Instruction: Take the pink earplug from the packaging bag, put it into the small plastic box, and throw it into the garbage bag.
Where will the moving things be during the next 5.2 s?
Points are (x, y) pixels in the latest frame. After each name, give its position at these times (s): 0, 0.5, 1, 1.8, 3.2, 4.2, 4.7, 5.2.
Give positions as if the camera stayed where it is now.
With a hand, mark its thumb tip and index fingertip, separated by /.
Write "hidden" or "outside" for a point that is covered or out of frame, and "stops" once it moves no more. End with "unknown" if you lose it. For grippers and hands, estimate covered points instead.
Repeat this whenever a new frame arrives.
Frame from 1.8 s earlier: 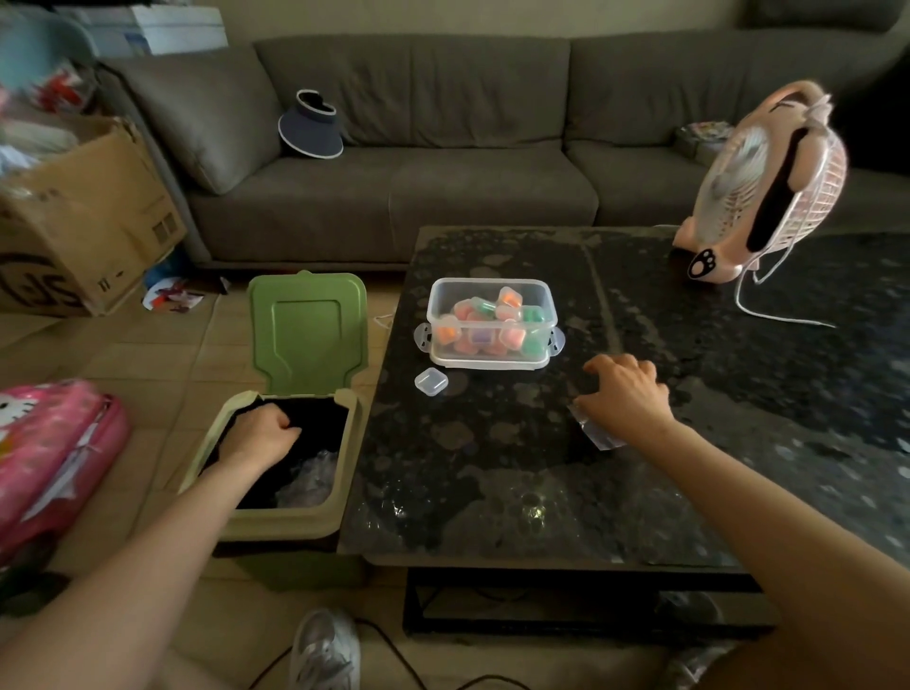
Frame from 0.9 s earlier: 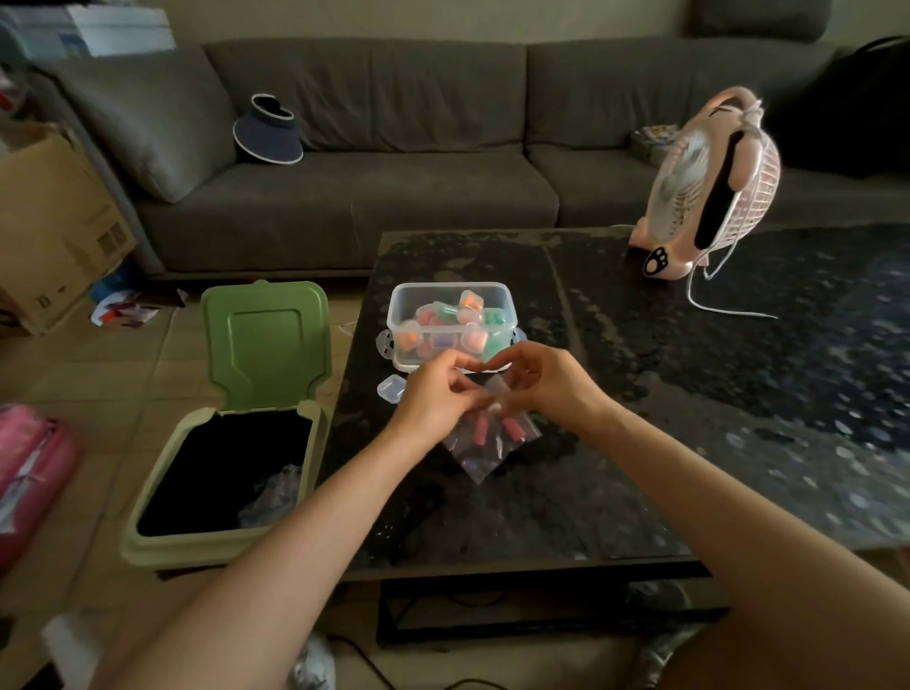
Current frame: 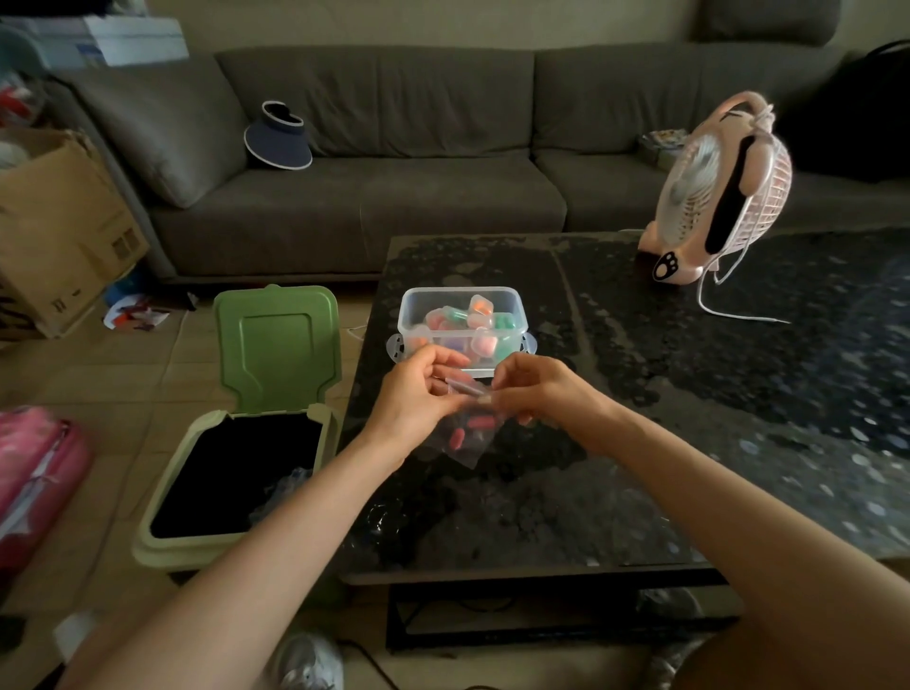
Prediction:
small clear zip bag: (468, 425) (467, 434) (448, 436) (462, 447) (470, 429) (470, 405) (468, 447) (425, 438)
pink foam earplug: (456, 440) (467, 450) (453, 457) (469, 465) (492, 420) (460, 417) (440, 389) (440, 389)
pink foam earplug: (482, 421) (485, 431) (468, 436) (477, 446) (485, 428) (472, 436) stops
left hand: (479, 397)/(469, 364) (479, 393)/(473, 369) (489, 402)/(467, 382) (485, 397)/(478, 388) (449, 419)/(447, 436) (458, 415)/(468, 421) (461, 407)/(461, 418) (399, 405)/(398, 395)
right hand: (485, 405)/(493, 391) (489, 401)/(485, 378) (483, 420)/(482, 395) (480, 409)/(480, 408) (506, 425)/(505, 422) (490, 383)/(492, 383) (487, 418)/(482, 403) (455, 418)/(458, 415)

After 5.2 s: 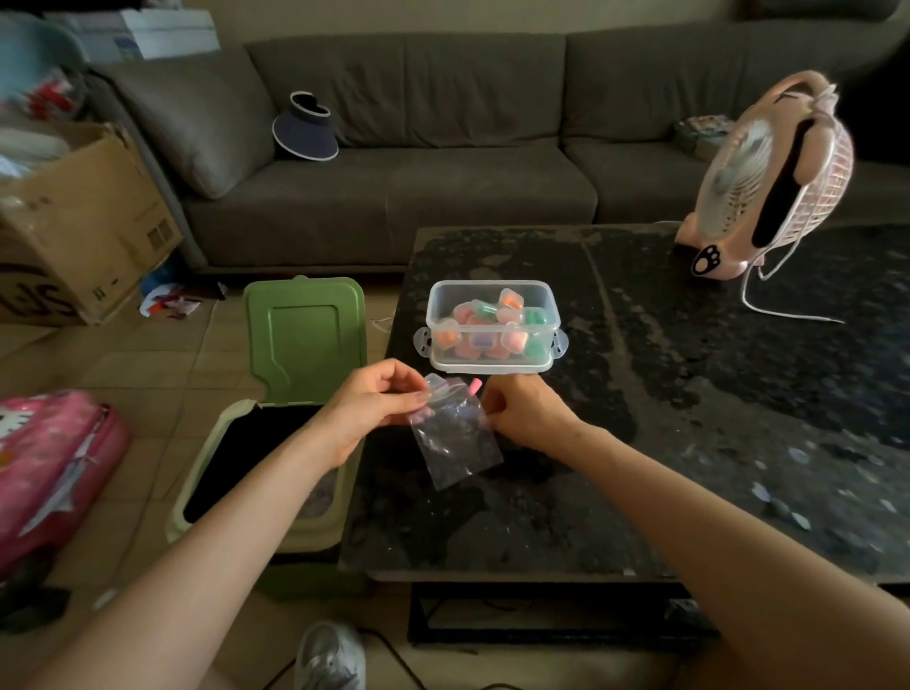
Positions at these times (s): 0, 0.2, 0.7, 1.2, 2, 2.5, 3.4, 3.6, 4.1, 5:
small clear zip bag: (455, 435) (435, 454) (394, 441) (412, 471) (420, 485) stops
pink foam earplug: (475, 386) (475, 386) (475, 386) (475, 386) (475, 386) (483, 396) (470, 392) (480, 394) (505, 395) (538, 379)
small clear plastic box: (434, 386) (434, 386) (434, 386) (434, 386) (426, 388) (432, 381) (450, 383) (457, 381) (482, 382) (523, 392)
left hand: (428, 401)/(427, 390) (410, 418)/(413, 396) (379, 408)/(382, 395) (397, 432)/(400, 423) (443, 414)/(431, 378) (459, 404)/(445, 373) (467, 410)/(456, 376) (470, 412)/(463, 374) (500, 404)/(480, 373) (512, 378)/(504, 363)
right hand: (484, 415)/(487, 412) (486, 395)/(473, 379) (482, 391)/(480, 391) (443, 411)/(411, 375) (461, 371)/(449, 361) (477, 401)/(483, 394) (466, 392)/(469, 392) (472, 388)/(470, 384) (495, 388)/(489, 380) (539, 401)/(551, 391)

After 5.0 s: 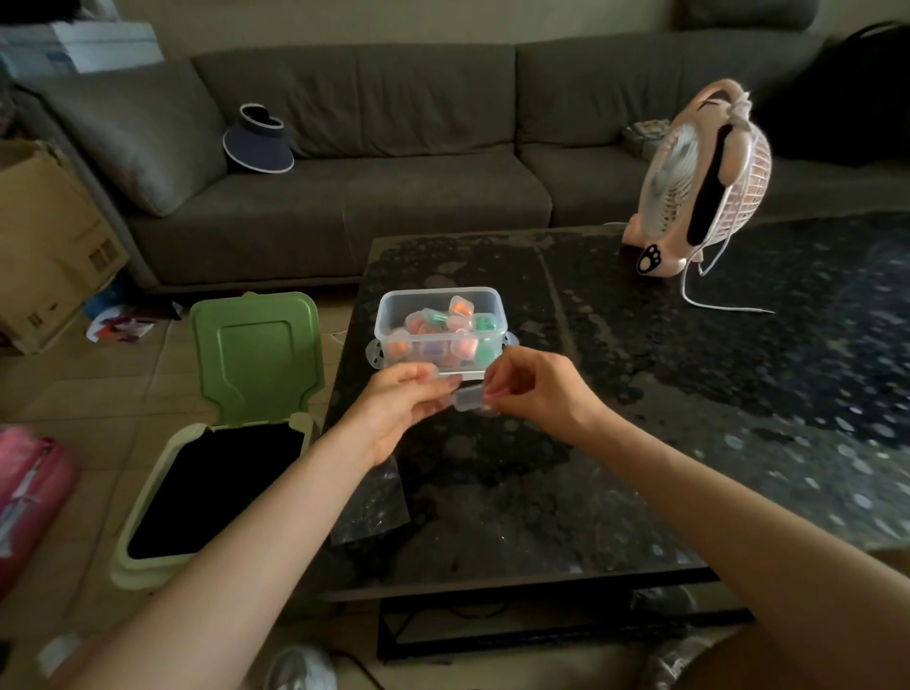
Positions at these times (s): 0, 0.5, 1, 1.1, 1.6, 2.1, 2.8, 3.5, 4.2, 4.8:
pink foam earplug: (470, 388) (489, 377) (453, 394) (453, 395) (452, 387) (446, 393) (432, 389) (371, 330) stops
small clear plastic box: (471, 398) (455, 401) (457, 403) (457, 404) (456, 398) (457, 398) (445, 392) (396, 328) stops
left hand: (456, 385)/(450, 371) (461, 402)/(442, 374) (460, 411)/(447, 376) (461, 412)/(447, 376) (467, 408)/(451, 376) (460, 411)/(448, 377) (459, 411)/(457, 356) (390, 455)/(371, 420) (212, 425)/(189, 425) (298, 410)/(284, 398)
right hand: (485, 406)/(494, 396) (486, 384)/(493, 370) (461, 399)/(465, 389) (458, 398)/(460, 390) (457, 389)/(464, 378) (470, 366)/(473, 357) (452, 375)/(458, 367) (433, 331)/(453, 304) (410, 396)/(402, 396) (461, 347)/(471, 315)

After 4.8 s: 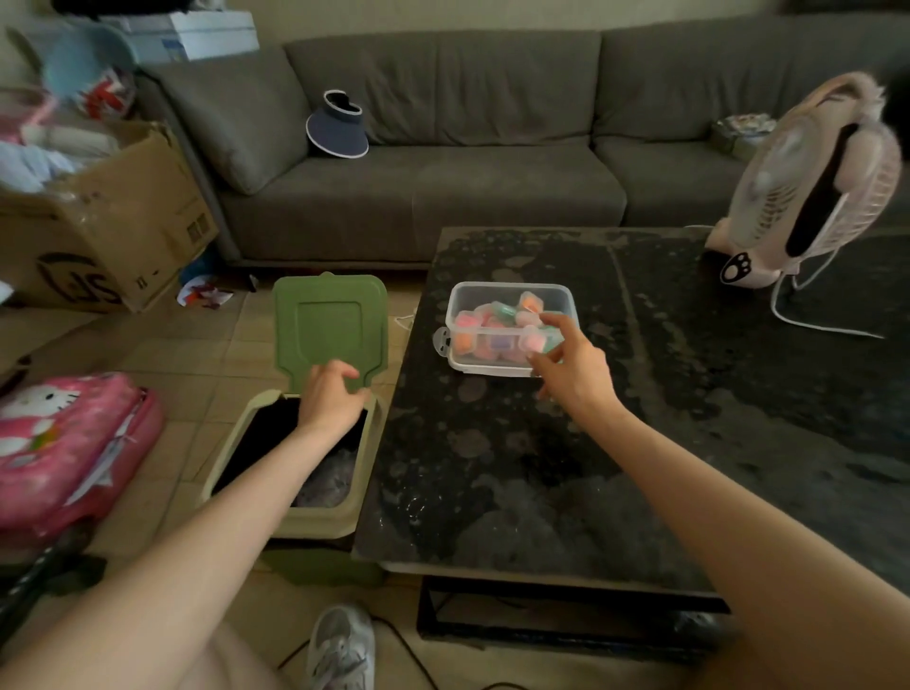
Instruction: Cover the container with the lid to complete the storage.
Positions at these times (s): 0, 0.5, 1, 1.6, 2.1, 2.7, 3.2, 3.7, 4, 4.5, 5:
clear plastic storage container: (509, 327) (511, 326) (514, 330) (526, 344) (530, 351) stops
clear snap-on container lid: (500, 368) (510, 364) (511, 371) (421, 295) (491, 306) (532, 306) (533, 319) stops
left hand: (367, 388)/(355, 375) (439, 329)/(418, 326) (442, 333)/(443, 344) (383, 225)/(370, 243) (552, 207)/(528, 219) (466, 306)/(451, 305) (475, 322)/(451, 320) (469, 324)/(459, 322) (470, 327)/(469, 331) (513, 329)/(470, 305) (536, 368)/(481, 306)
right hand: (532, 343)/(544, 312) (569, 323)/(591, 317) (583, 329)/(575, 338) (586, 343)/(593, 356) (495, 263)/(516, 232) (595, 308)/(609, 312) (594, 330)/(612, 329) (597, 330)/(605, 315) (597, 334)/(610, 315) (601, 336)/(605, 319) (552, 311)/(555, 288)

